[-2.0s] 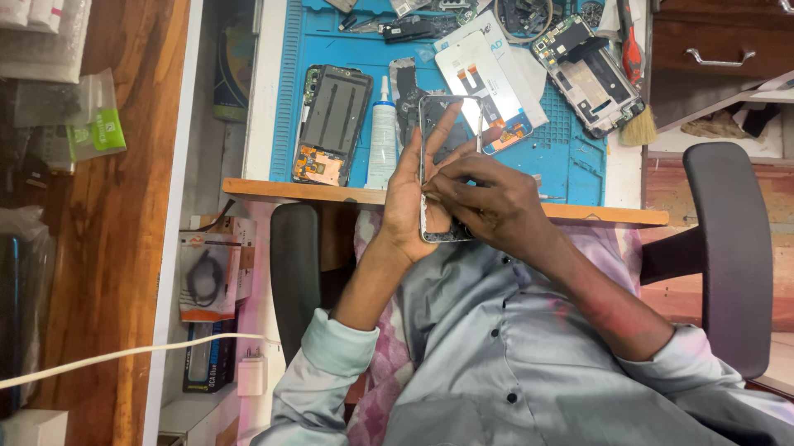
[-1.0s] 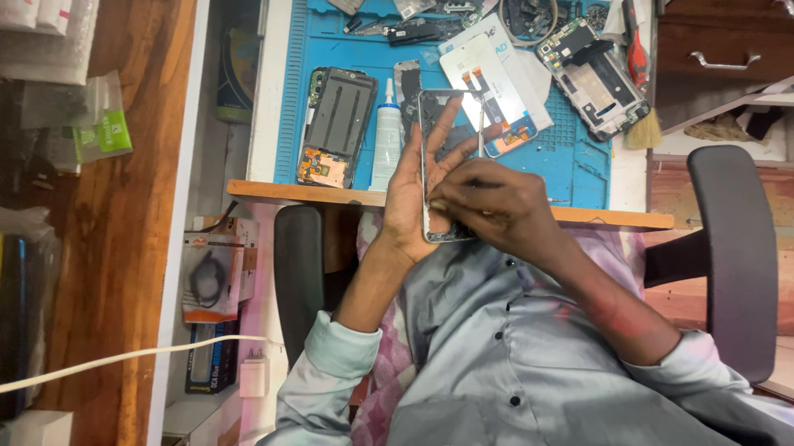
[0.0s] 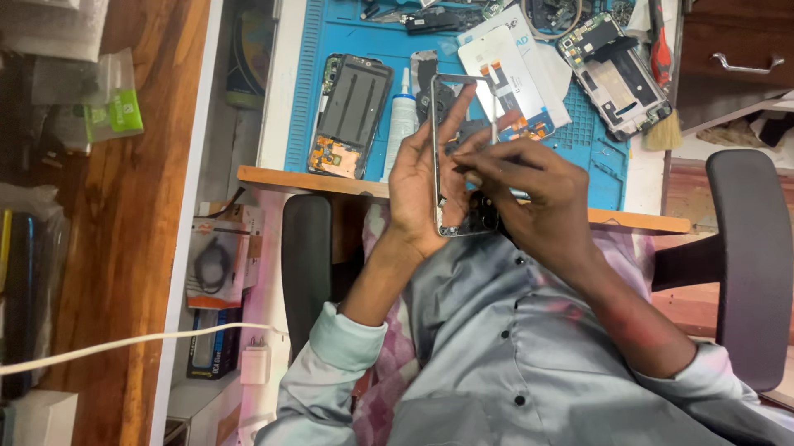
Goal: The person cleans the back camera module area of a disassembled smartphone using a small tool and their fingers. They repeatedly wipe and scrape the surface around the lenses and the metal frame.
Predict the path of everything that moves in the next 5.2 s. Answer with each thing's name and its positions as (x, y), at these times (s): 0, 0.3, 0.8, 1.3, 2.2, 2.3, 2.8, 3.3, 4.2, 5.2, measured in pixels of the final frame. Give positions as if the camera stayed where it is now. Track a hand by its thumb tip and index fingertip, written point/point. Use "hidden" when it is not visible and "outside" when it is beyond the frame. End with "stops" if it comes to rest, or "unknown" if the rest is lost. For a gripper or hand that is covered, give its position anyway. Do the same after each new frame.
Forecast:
hollow phone frame with camera lenses: (465, 155) (460, 152) (476, 150) (482, 148) (481, 153) (479, 157) (481, 153) (470, 151) stops
small flat dark scraping tool: (462, 168) (463, 166) (467, 161) (460, 145) (462, 148) (462, 160) (462, 149) (455, 162) (443, 186) (448, 190)
left hand: (421, 122)/(469, 89) (408, 115)/(483, 97) (433, 113)/(481, 76) (436, 118)/(487, 94) (444, 124)/(479, 87) (444, 122)/(481, 88) (447, 119)/(481, 87) (432, 119)/(472, 82) (423, 114)/(473, 80) (430, 111)/(486, 92)
right hand: (482, 173)/(465, 152) (468, 175)/(466, 154) (478, 171)/(468, 152) (469, 156)/(471, 135) (472, 153)/(471, 137) (466, 167)/(466, 151) (470, 155)/(473, 141) (453, 183)/(454, 167) (451, 194)/(444, 176) (452, 195)/(449, 180)

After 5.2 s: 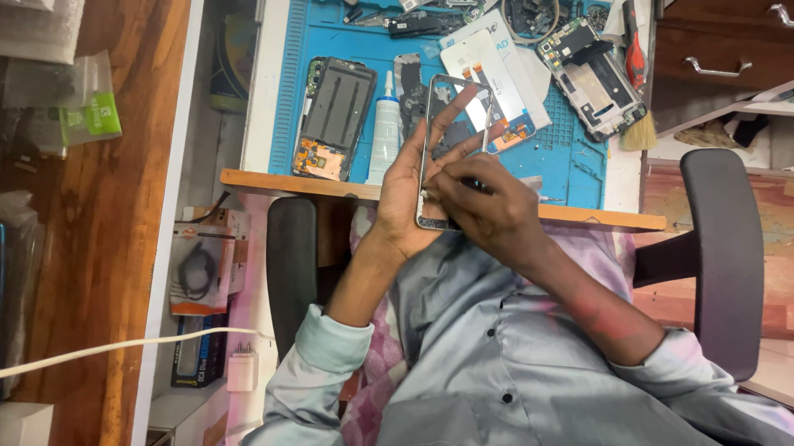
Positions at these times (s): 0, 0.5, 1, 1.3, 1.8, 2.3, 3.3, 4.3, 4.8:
hollow phone frame with camera lenses: (453, 154) (451, 153) (445, 152) (442, 151) (445, 150) (461, 139) (459, 147) (460, 150) (459, 156)
small flat dark scraping tool: (435, 190) (432, 176) (426, 186) (421, 195) (441, 180) (441, 179) (435, 183) (443, 174) (435, 200)
left hand: (415, 112)/(469, 92) (412, 120)/(463, 95) (409, 115)/(457, 94) (405, 117)/(455, 91) (400, 117)/(461, 90) (420, 121)/(482, 103) (421, 129)/(454, 136) (423, 132)/(451, 148) (423, 137)/(462, 140)
right hand: (439, 195)/(435, 180) (435, 185)/(434, 165) (435, 199)/(427, 180) (431, 202)/(422, 184) (456, 189)/(447, 165) (451, 182)/(448, 157) (444, 190)/(441, 175) (448, 185)/(449, 157) (446, 202)/(438, 191)

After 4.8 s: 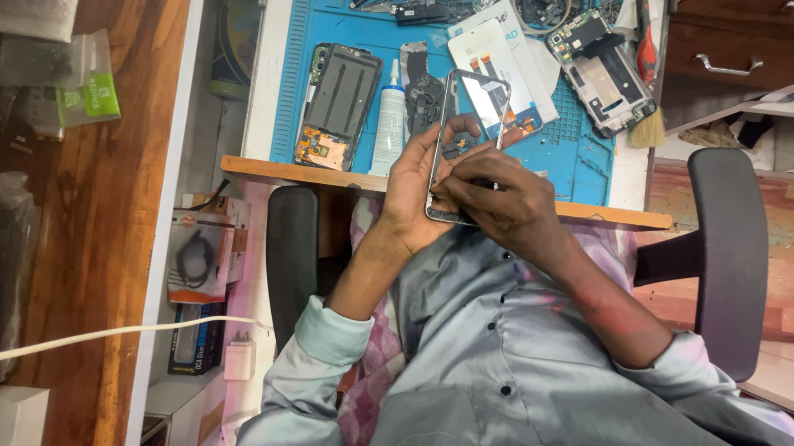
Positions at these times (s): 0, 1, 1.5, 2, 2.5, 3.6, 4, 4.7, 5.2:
hollow phone frame with camera lenses: (468, 147) (468, 147) (473, 139) (465, 146) (464, 145) (463, 150) (458, 150) (455, 148) (450, 147)
small flat dark scraping tool: (442, 192) (443, 183) (456, 149) (444, 146) (444, 141) (444, 148) hidden hidden hidden
left hand: (431, 127)/(471, 131) (434, 122)/(489, 113) (437, 108)/(494, 87) (428, 124)/(472, 97) (428, 123)/(462, 88) (428, 131)/(458, 94) (422, 123)/(461, 79) (421, 121)/(455, 87) (411, 128)/(443, 94)
right hand: (453, 194)/(445, 183) (448, 189)/(447, 174) (470, 141)/(468, 121) (451, 148)/(453, 126) (450, 144)/(449, 127) (448, 152)/(451, 140) (446, 151)/(445, 138) (441, 158)/(440, 145) (433, 202)/(422, 183)

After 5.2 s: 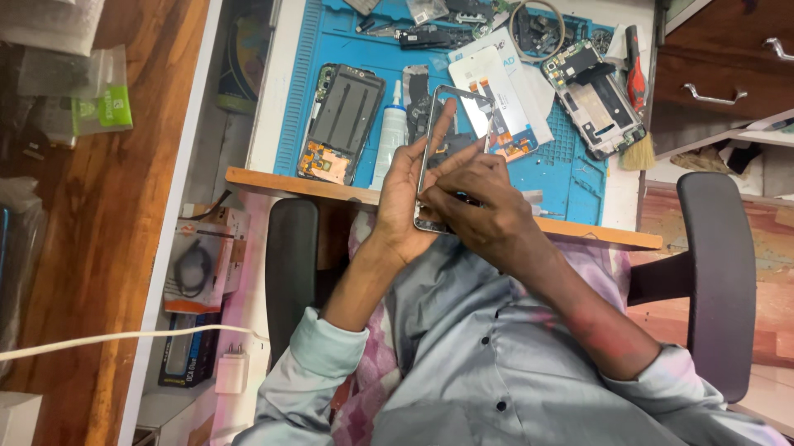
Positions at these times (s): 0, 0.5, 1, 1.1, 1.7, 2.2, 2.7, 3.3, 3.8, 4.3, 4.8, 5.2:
small flat dark scraping tool: hidden hidden (441, 188) (440, 191) (427, 213) (436, 197) (441, 193) (434, 195) (437, 195) (432, 196) (453, 183) (441, 185)
left hand: (417, 141)/(449, 109) (414, 136)/(449, 100) (422, 135)/(462, 111) (425, 127)/(473, 107) (422, 131)/(463, 107) (421, 131)/(465, 109) (422, 126)/(464, 100) (419, 128)/(463, 102) (412, 130)/(455, 105) (415, 129)/(460, 102) (410, 128)/(461, 98) (418, 130)/(468, 109)
right hand: (438, 214)/(428, 195) (439, 214)/(428, 201) (454, 193)/(452, 169) (449, 196)/(444, 175) (438, 219)/(428, 206) (443, 202)/(442, 188) (451, 196)/(444, 179) (441, 200)/(440, 181) (446, 201)/(440, 178) (438, 204)/(439, 186) (457, 199)/(454, 143) (445, 191)/(442, 172)

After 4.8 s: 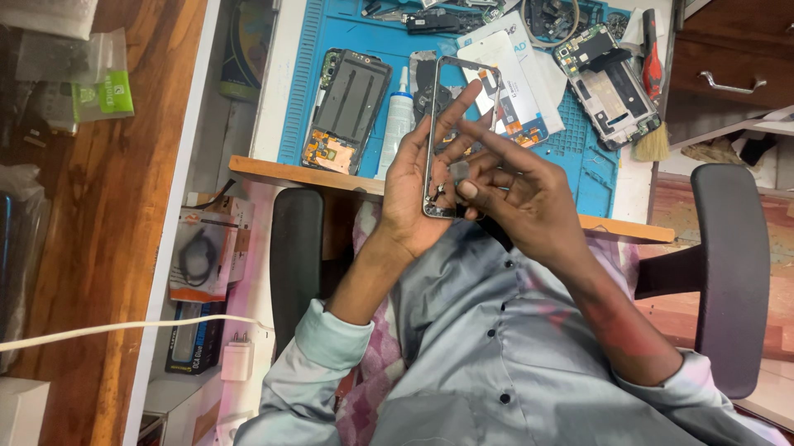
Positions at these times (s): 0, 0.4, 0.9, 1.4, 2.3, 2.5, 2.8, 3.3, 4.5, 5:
small flat dark scraping tool: (460, 173) (449, 176) (441, 184) (440, 194) (439, 199) (442, 194) (441, 202) (452, 172) (440, 191) (441, 193)
left hand: (417, 116)/(471, 85) (425, 119)/(478, 97) (422, 120)/(471, 98) (424, 125)/(472, 105) (424, 124)/(471, 102) stops
right hand: (465, 190)/(463, 132) (453, 183)/(449, 163) (443, 191)/(444, 170) (442, 201)/(443, 181) (444, 205)/(445, 189) (445, 201)/(445, 184) (442, 211)/(442, 193) (446, 184)/(444, 167) (442, 196)/(441, 181) (445, 198)/(442, 180)

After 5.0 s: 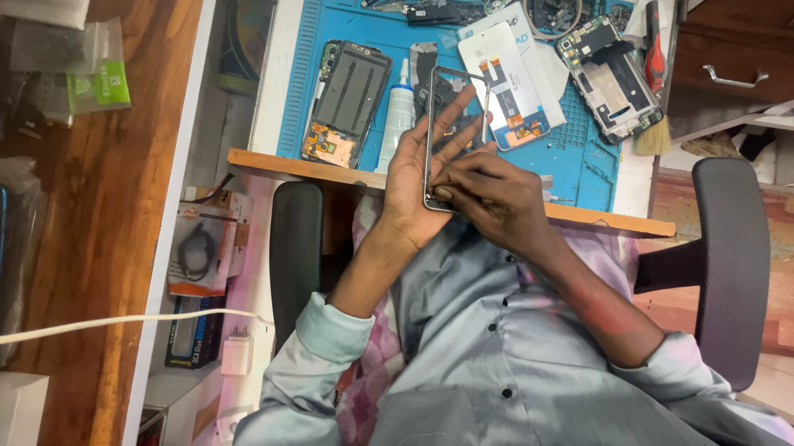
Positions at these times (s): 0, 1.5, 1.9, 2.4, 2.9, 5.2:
hollow phone frame with camera lenses: (457, 141) (456, 142) (463, 141) (478, 155) (510, 133) (518, 155)
small flat dark scraping tool: (440, 187) (439, 193) (475, 156) (524, 104) (610, 85) (708, 104)
left hand: (420, 118)/(465, 96) (421, 117)/(463, 99) (432, 116)/(476, 104) (432, 112)/(496, 104) (533, 201)/(466, 70) (529, 209)/(479, 117)
right hand: (444, 192)/(442, 174) (444, 199)/(437, 184) (477, 153)/(473, 138) (516, 115)/(514, 103) (602, 91)/(595, 77) (710, 135)/(729, 119)

